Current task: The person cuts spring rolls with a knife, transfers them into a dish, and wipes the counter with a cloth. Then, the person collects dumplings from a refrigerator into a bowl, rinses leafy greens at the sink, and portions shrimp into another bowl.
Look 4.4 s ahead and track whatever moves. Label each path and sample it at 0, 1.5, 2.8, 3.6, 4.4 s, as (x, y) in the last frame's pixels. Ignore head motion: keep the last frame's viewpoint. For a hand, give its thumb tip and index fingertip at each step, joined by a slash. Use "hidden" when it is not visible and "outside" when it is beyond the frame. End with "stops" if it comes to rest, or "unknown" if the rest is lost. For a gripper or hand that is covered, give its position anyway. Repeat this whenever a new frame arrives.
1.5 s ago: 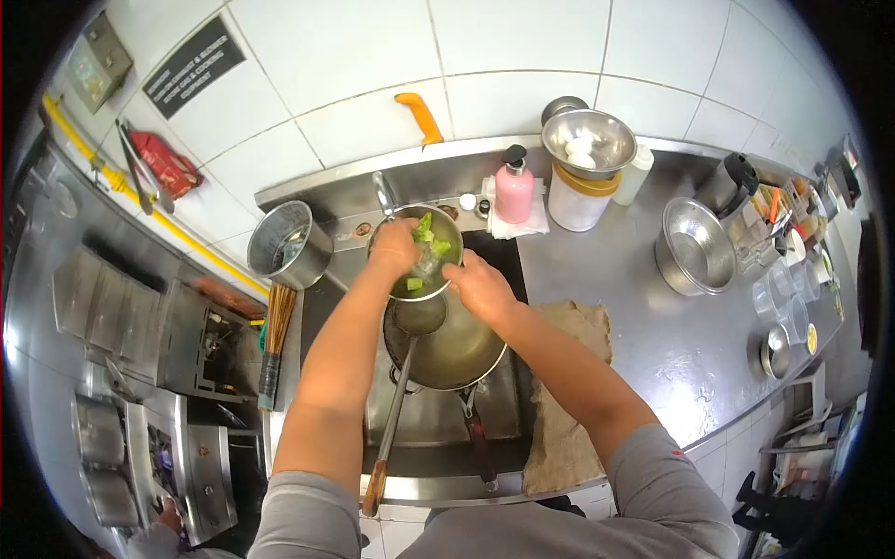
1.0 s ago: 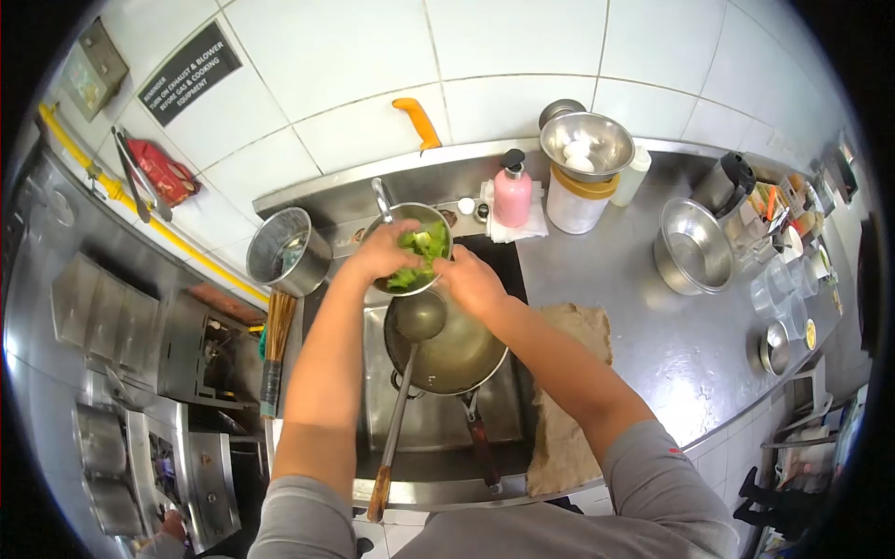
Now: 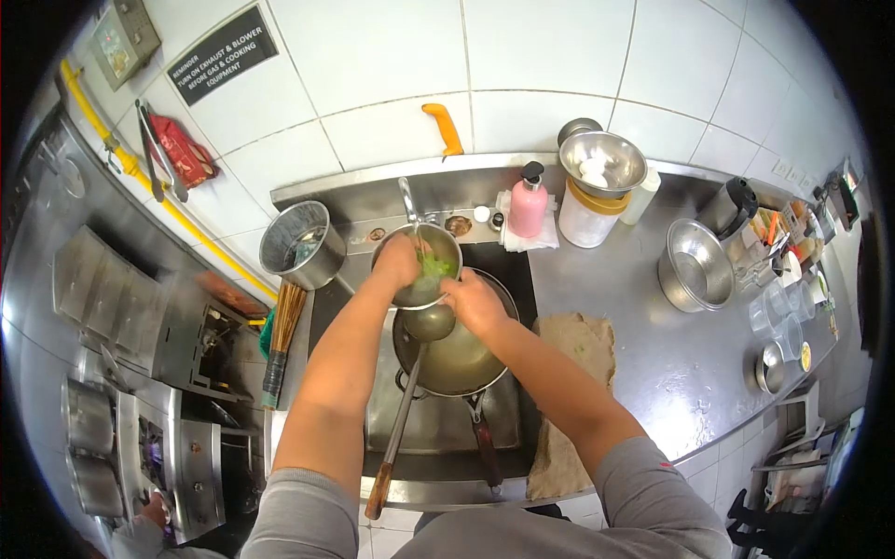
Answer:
small steel bowl for greens: (417, 264) (425, 260) (431, 272) (422, 285) (425, 282)
chopped green vegetables: (434, 264) (444, 265) (440, 283) (440, 285) (432, 299)
left hand: (422, 267)/(430, 248) (437, 270)/(443, 240) (422, 271)/(431, 251) (434, 308)/(438, 290) (439, 275)/(432, 263)

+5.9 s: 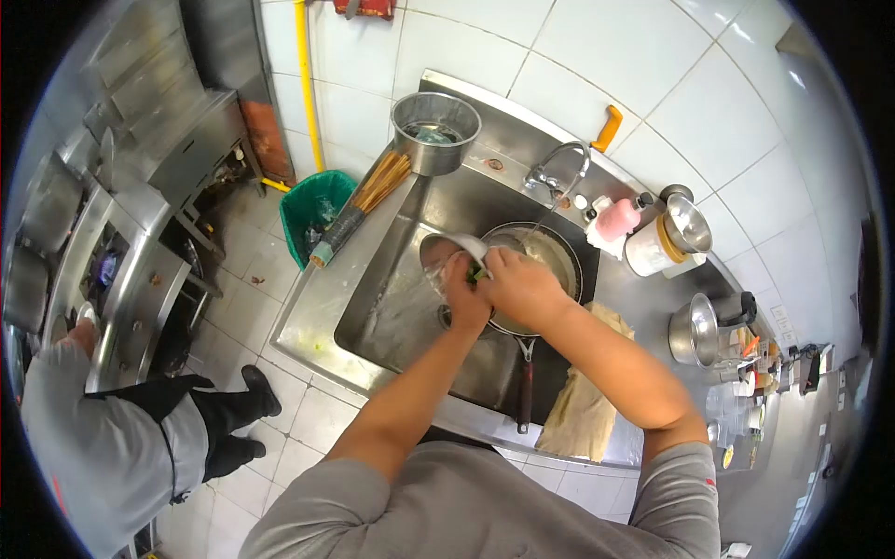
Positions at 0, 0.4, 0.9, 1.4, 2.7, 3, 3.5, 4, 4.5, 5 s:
small steel bowl for greens: (456, 261) (495, 294) (562, 380) (579, 403) outside outside outside outside outside outside
chopped green vegetables: (477, 274) hidden hidden hidden outside hidden hidden hidden hidden hidden
left hand: (491, 269)/(480, 253) (502, 287)/(503, 274) (534, 318)/(548, 330) (548, 334)/(567, 345) outside outside outside outside outside outside
right hand: (493, 285)/(488, 277) (457, 305)/(463, 286) (538, 340)/(535, 338) (587, 332)/(595, 330) outside outside outside outside outside outside

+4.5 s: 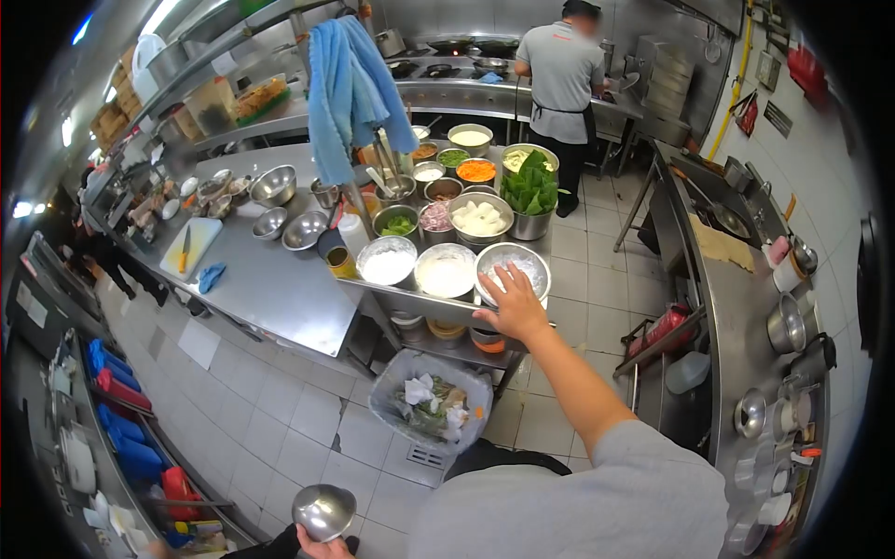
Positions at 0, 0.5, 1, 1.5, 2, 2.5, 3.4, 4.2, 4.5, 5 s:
small steel bowl for greens: (323, 511) (246, 487) (186, 421) (155, 386) (156, 315) (180, 254) (265, 181) (268, 170) stops
empty shallow steel bowl: (271, 224) (271, 224) (271, 224) (271, 224) (271, 223) (300, 220) (305, 229) stops
dark round jar lid: hidden (334, 246) (334, 246) (334, 246) (334, 246) (334, 246) (334, 246) (334, 246) (321, 232) (347, 201)
blue cloth: (210, 277) (210, 277) (210, 277) (210, 277) (210, 277) (210, 277) (210, 277) (219, 273) (225, 267) (228, 266)
left hand: (300, 519)/(304, 505) (224, 498)/(228, 485) (169, 428)/(174, 419) (142, 386)/(147, 381) (143, 308)/(151, 305) (174, 259)/(178, 255) (255, 194)/(261, 189) (210, 271)/(214, 260) (216, 262)/(219, 253) (217, 259)/(220, 253)
right hand: (476, 312)/(484, 272) (476, 304)/(487, 278) (270, 332)/(264, 311) (225, 298)/(227, 286) (247, 240)/(248, 227) (267, 228)/(268, 224) (239, 270)/(244, 262) (270, 257)/(276, 246) (296, 237)/(299, 234) (338, 196)/(343, 202)

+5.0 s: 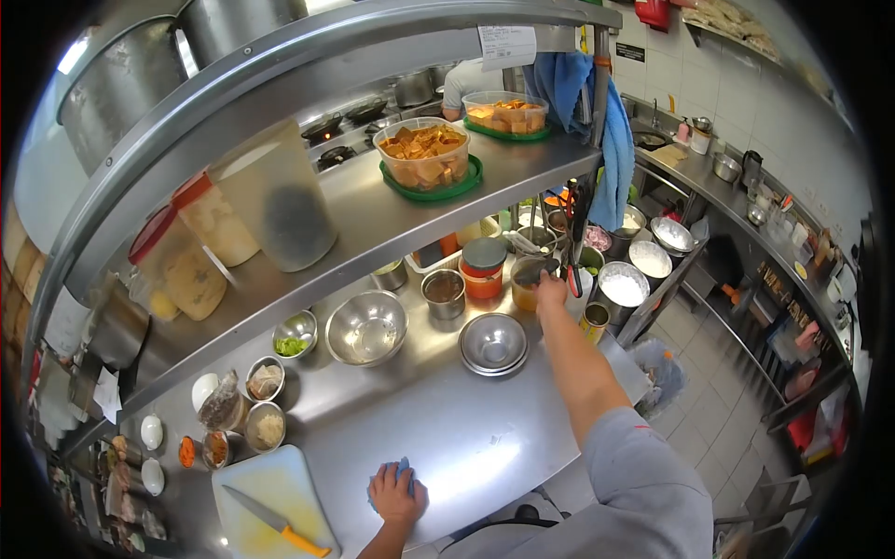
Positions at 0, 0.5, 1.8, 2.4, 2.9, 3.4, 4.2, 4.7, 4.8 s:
white paper order ticket: (506, 46) (506, 46) (84, 336) (83, 287) (83, 287) hidden hidden hidden hidden
green squeeze bottle: (156, 545) (156, 545) (156, 545) (156, 545) (156, 545) (156, 545) (156, 545) (150, 556) outside
left hand: (416, 480)/(410, 469) (414, 481)/(407, 471) (86, 367)/(89, 363) (333, 460)/(332, 451) (387, 554)/(364, 538) outside outside unknown
right hand: (541, 266)/(543, 270) (558, 229)/(548, 231) (468, 487)/(466, 476) (468, 489)/(466, 477) (469, 491)/(465, 479) (430, 519)/(433, 506) outside/(145, 553) outside/(127, 546) outside/(125, 557)

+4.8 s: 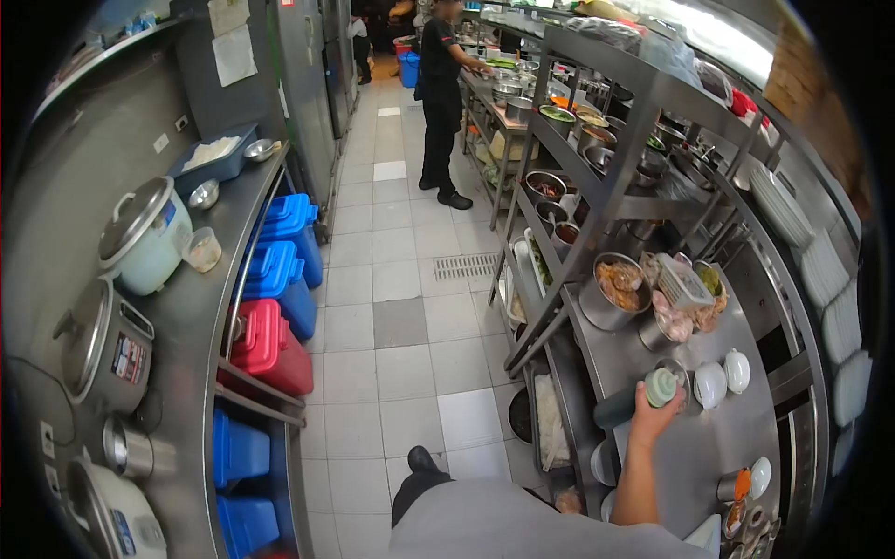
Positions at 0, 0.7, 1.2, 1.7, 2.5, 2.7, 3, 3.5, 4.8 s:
green squeeze bottle: (636, 398) (423, 215) (365, 157) (363, 117) (359, 89) (357, 76) (361, 69) (354, 64) (332, 90)
gray refrigerator door: (308, 112) (308, 112) (308, 112) (308, 112) (308, 112) (308, 112) (308, 112) (282, 80) (365, 116)
left hand: (358, 542)/(356, 544) (383, 204)/(409, 207) (342, 154)/(358, 155) (347, 113)/(358, 114) (345, 88)/(350, 91) (333, 80)/(331, 82) (320, 42)/(316, 37) (317, 36)/(311, 37) (375, 48)/(382, 44)
right hand: (642, 381)/(675, 376) (422, 160)/(437, 149) (356, 113)/(356, 107) (353, 84)/(358, 81) (349, 68)/(355, 63) (349, 66)/(356, 61) (354, 61)/(361, 56) (351, 58)/(352, 54) (337, 82)/(326, 81)

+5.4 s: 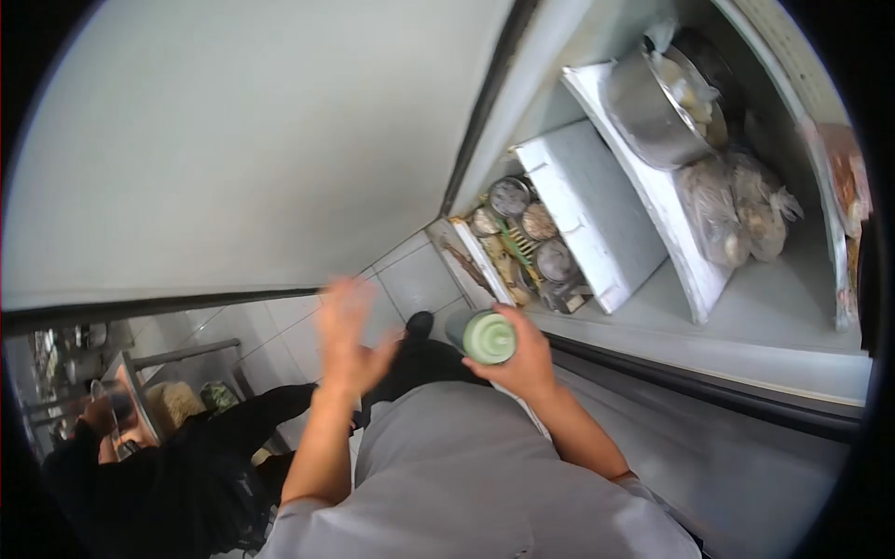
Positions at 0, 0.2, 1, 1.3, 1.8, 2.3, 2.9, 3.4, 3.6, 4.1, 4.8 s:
green squeeze bottle: (482, 335) (490, 339) (503, 257) (506, 255) hidden hidden hidden hidden hidden hidden hidden
gray refrigerator door: (252, 154) (252, 154) (252, 154) (252, 154) (252, 154) (252, 154) (174, 22) outside outside (816, 165) (617, 140)
left hand: (387, 337)/(360, 289) (489, 360)/(478, 309) (502, 270)/(500, 246) (507, 265)/(504, 241) (514, 262)/(510, 236) (377, 388)/(369, 381) (205, 359)/(210, 320) (345, 376)/(359, 358) (414, 400)/(424, 387) (359, 374)/(352, 372) (296, 366)/(293, 374)
right hand: (470, 355)/(498, 305) (475, 356)/(500, 305) (526, 467)/(547, 457) (522, 477)/(536, 478) (528, 481)/(539, 483) (558, 453)/(568, 446) (546, 436)/(557, 424) (515, 447)/(523, 415) (520, 543)/(553, 505) (465, 531)/(463, 531) (521, 337)/(529, 306)

